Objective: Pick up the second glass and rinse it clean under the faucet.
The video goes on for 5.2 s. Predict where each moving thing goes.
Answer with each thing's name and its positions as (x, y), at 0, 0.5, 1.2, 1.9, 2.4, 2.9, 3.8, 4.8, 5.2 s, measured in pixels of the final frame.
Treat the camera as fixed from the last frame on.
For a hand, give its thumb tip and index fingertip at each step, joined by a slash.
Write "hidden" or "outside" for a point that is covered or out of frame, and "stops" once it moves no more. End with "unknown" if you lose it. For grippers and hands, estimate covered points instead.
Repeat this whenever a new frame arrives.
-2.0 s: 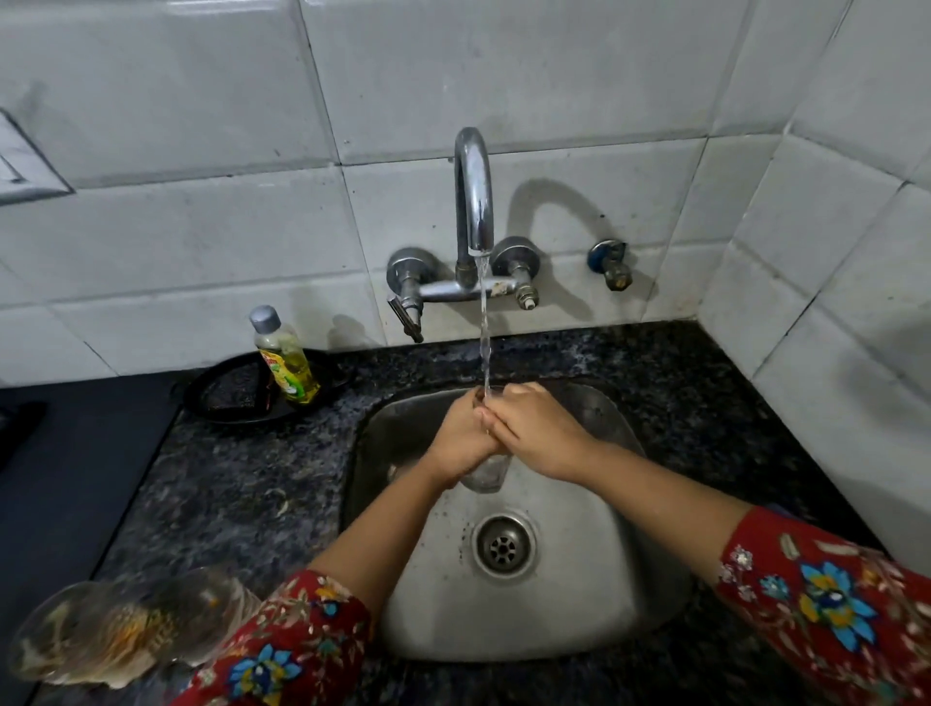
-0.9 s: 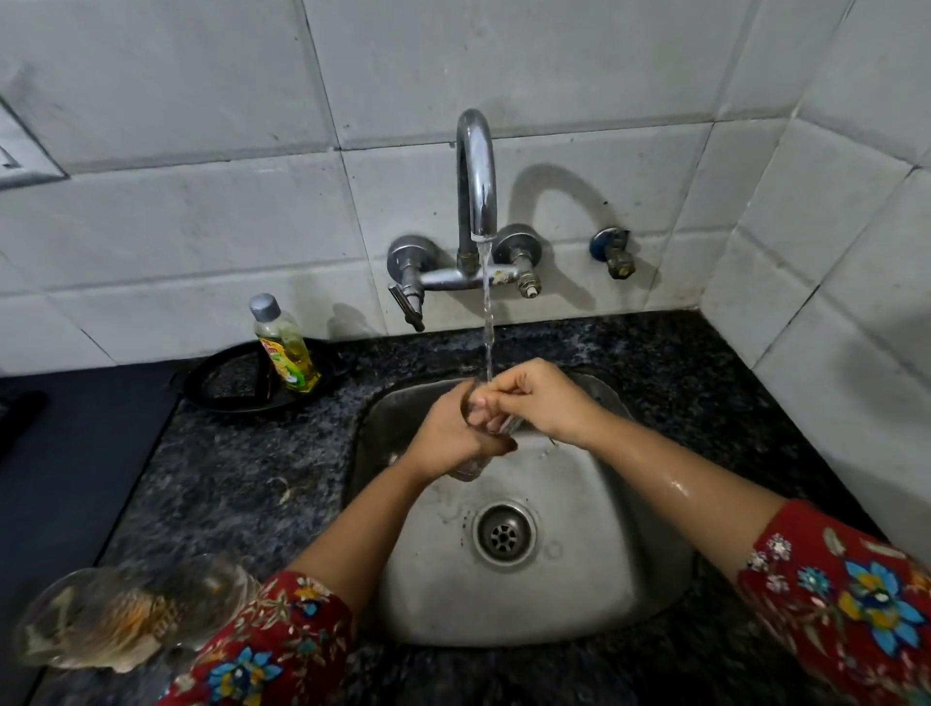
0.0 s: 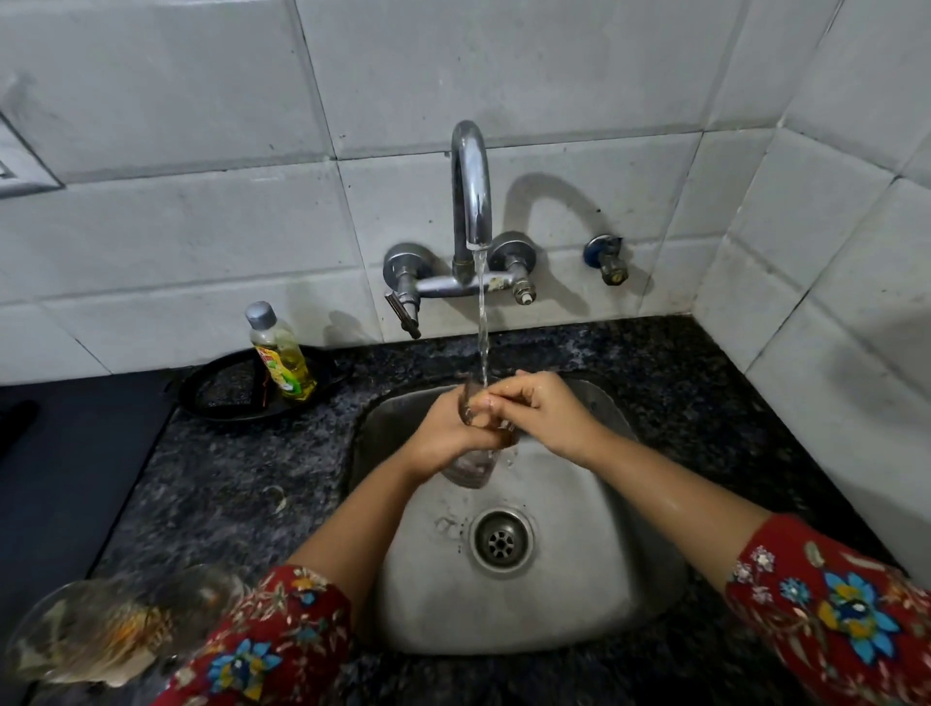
short clear faceted glass: (477, 438) (479, 423) (471, 466) (485, 411) (473, 410) (492, 436) (508, 447) (496, 449) (497, 456)
left hand: (510, 445)/(503, 410) (512, 435)/(499, 399) (482, 419)/(498, 451) (466, 368)/(513, 391) (497, 383)/(486, 390) (508, 392)/(506, 385) (509, 422)/(494, 393) (498, 412)/(495, 428) (518, 410)/(506, 401)
right hand: (483, 402)/(473, 411) (467, 400)/(478, 428) (473, 403)/(473, 415) (497, 451)/(505, 394) (466, 462)/(480, 425) (476, 473)/(473, 446) (500, 482)/(506, 434) (500, 503)/(517, 434) (469, 477)/(486, 430)

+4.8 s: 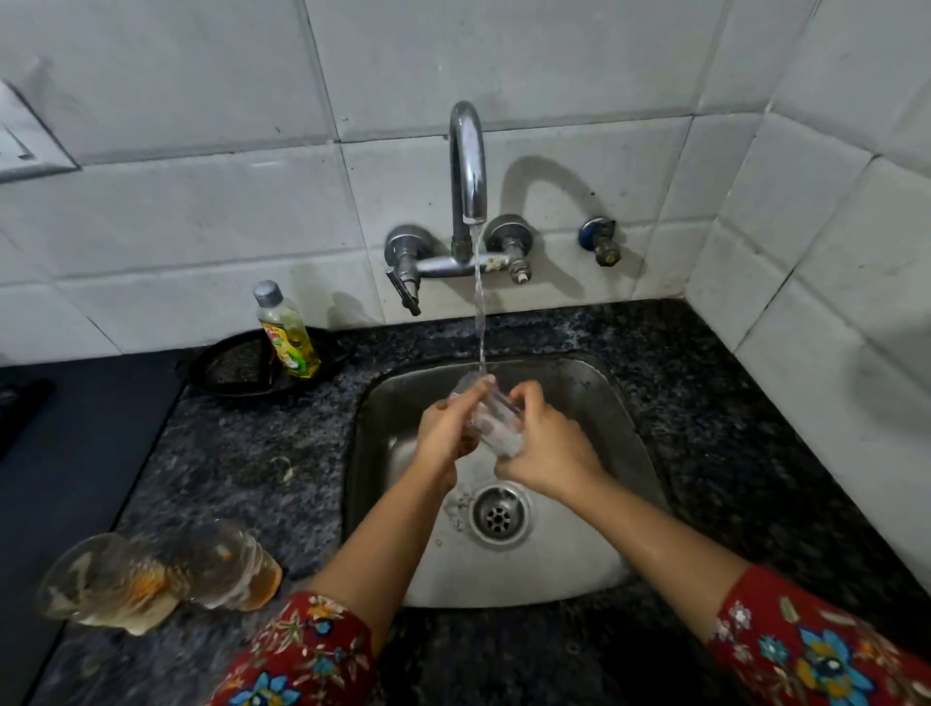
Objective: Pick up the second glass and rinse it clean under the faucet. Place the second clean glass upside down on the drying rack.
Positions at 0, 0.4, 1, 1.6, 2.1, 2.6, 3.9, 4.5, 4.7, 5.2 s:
short clear faceted glass: (492, 418) (495, 423) (492, 419) (494, 430) (517, 462) (518, 443) outside outside outside outside
left hand: (493, 383)/(491, 399) (512, 380)/(501, 372) (445, 326)/(394, 283) (446, 371)/(426, 346) (465, 472)/(470, 463) (460, 450)/(472, 443) outside outside outside outside
right hand: (495, 468)/(511, 403) (466, 443)/(483, 401) (475, 453)/(481, 408) (497, 474)/(496, 410) (529, 434)/(503, 414) (506, 466)/(520, 408) outside outside outside outside

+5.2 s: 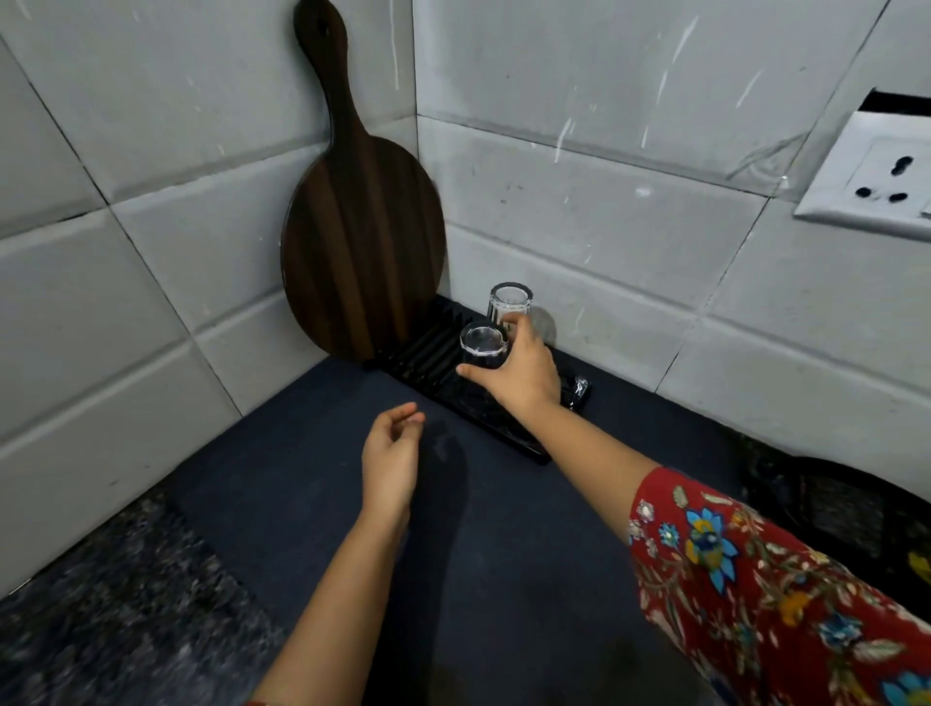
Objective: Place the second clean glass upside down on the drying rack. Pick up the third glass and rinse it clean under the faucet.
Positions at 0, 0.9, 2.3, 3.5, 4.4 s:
short clear faceted glass: (482, 364) outside hidden hidden hidden
left hand: (416, 416)/(419, 402) outside outside outside outside
right hand: (459, 365)/(503, 324) outside outside outside outside

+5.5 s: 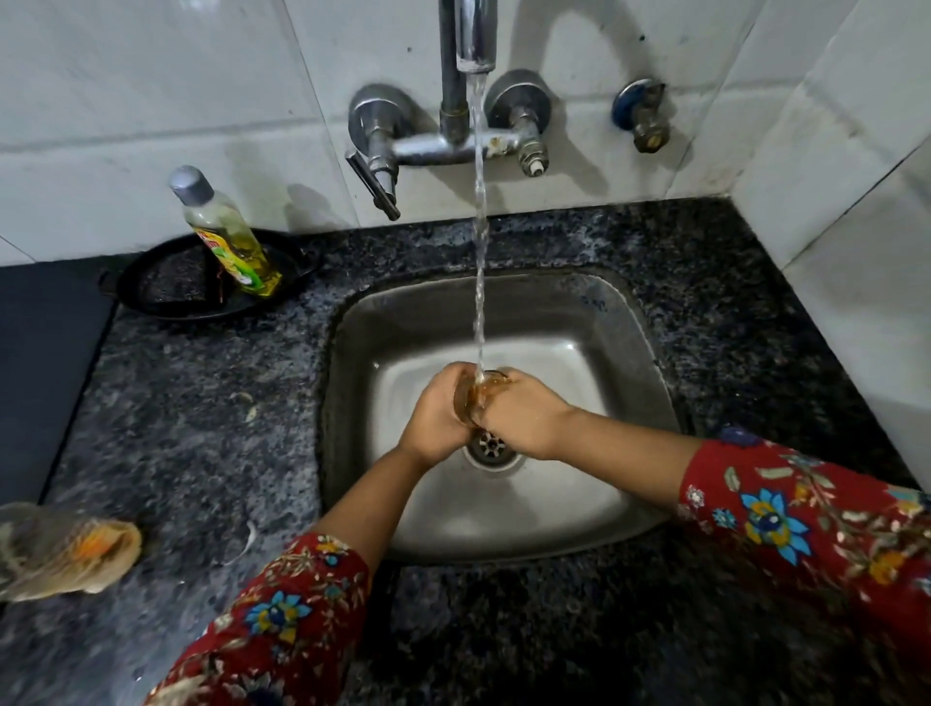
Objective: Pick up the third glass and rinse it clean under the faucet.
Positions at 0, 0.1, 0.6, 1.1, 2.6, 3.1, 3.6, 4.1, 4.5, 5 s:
clear glass with patterned rim: (482, 403) (483, 402) (450, 432) (489, 407) (489, 404) (459, 442) (481, 402) (484, 396) (482, 390) (486, 387)
left hand: (491, 420)/(484, 382) (489, 424)/(488, 389) (421, 431)/(438, 398) (487, 445)/(504, 398) (490, 419)/(493, 396) (424, 447)/(438, 404) (479, 446)/(494, 404) (476, 400)/(480, 403) (486, 398)/(479, 392) (489, 416)/(488, 381)
right hand: (495, 409)/(483, 410) (496, 413)/(486, 416) (473, 450)/(461, 427) (508, 416)/(503, 421) (483, 429)/(477, 447) (511, 471)/(473, 437) (495, 401)/(485, 403) (473, 381)/(470, 396) stops

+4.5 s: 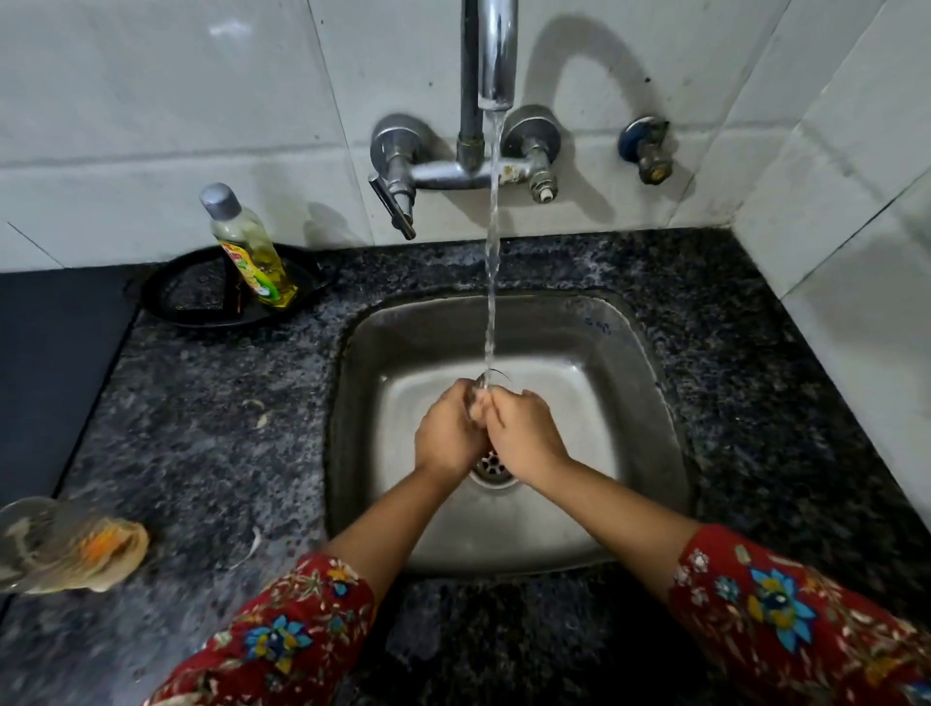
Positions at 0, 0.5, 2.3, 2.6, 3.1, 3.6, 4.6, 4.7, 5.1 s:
clear glass with patterned rim: (487, 405) (491, 401) (474, 401) (483, 415) (492, 419) (499, 424) (492, 423) (490, 410) (498, 406)
left hand: (491, 412)/(484, 406) (493, 430)/(494, 396) (455, 396)/(481, 393) (454, 379)/(502, 398) (490, 379)/(503, 400) (499, 375)/(508, 392) (503, 393)/(505, 397) (506, 391)/(508, 393) (454, 349)/(486, 359)
right hand: (488, 395)/(482, 407) (481, 396)/(477, 411) (468, 416)/(478, 359) (485, 444)/(495, 391) (476, 453)/(474, 447) (474, 440)/(472, 444) (468, 459)/(475, 442) (464, 447)/(480, 418) (466, 429)/(481, 393)

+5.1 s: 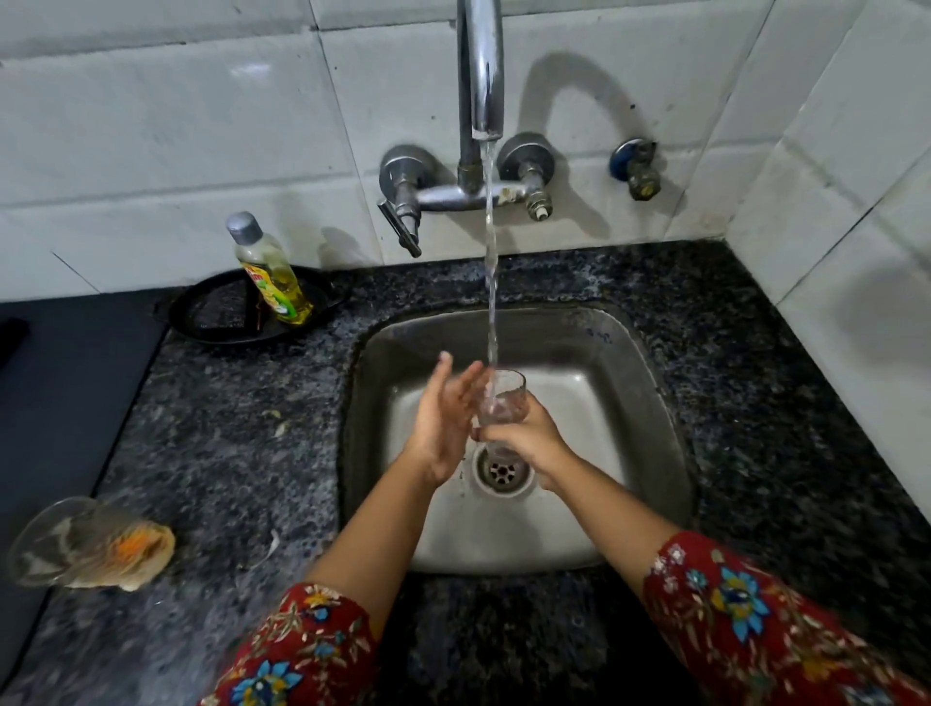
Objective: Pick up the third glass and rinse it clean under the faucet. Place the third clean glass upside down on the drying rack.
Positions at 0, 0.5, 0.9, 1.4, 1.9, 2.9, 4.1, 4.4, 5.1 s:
clear glass with patterned rim: (502, 412) (501, 436) (476, 413) (500, 430) (503, 393) (513, 418) (283, 351) outside outside
left hand: (459, 358)/(490, 368) (491, 387)/(497, 386) (449, 402)/(488, 426) (528, 403)/(499, 406) (451, 260)/(382, 217) (470, 397)/(477, 399) (169, 362)/(169, 335) outside outside
right hand: (471, 434)/(485, 401) (480, 456)/(496, 417) (454, 422)/(477, 401) (476, 466)/(503, 419) (482, 428)/(498, 375) (511, 442)/(537, 382) (278, 337)/(281, 340) outside outside

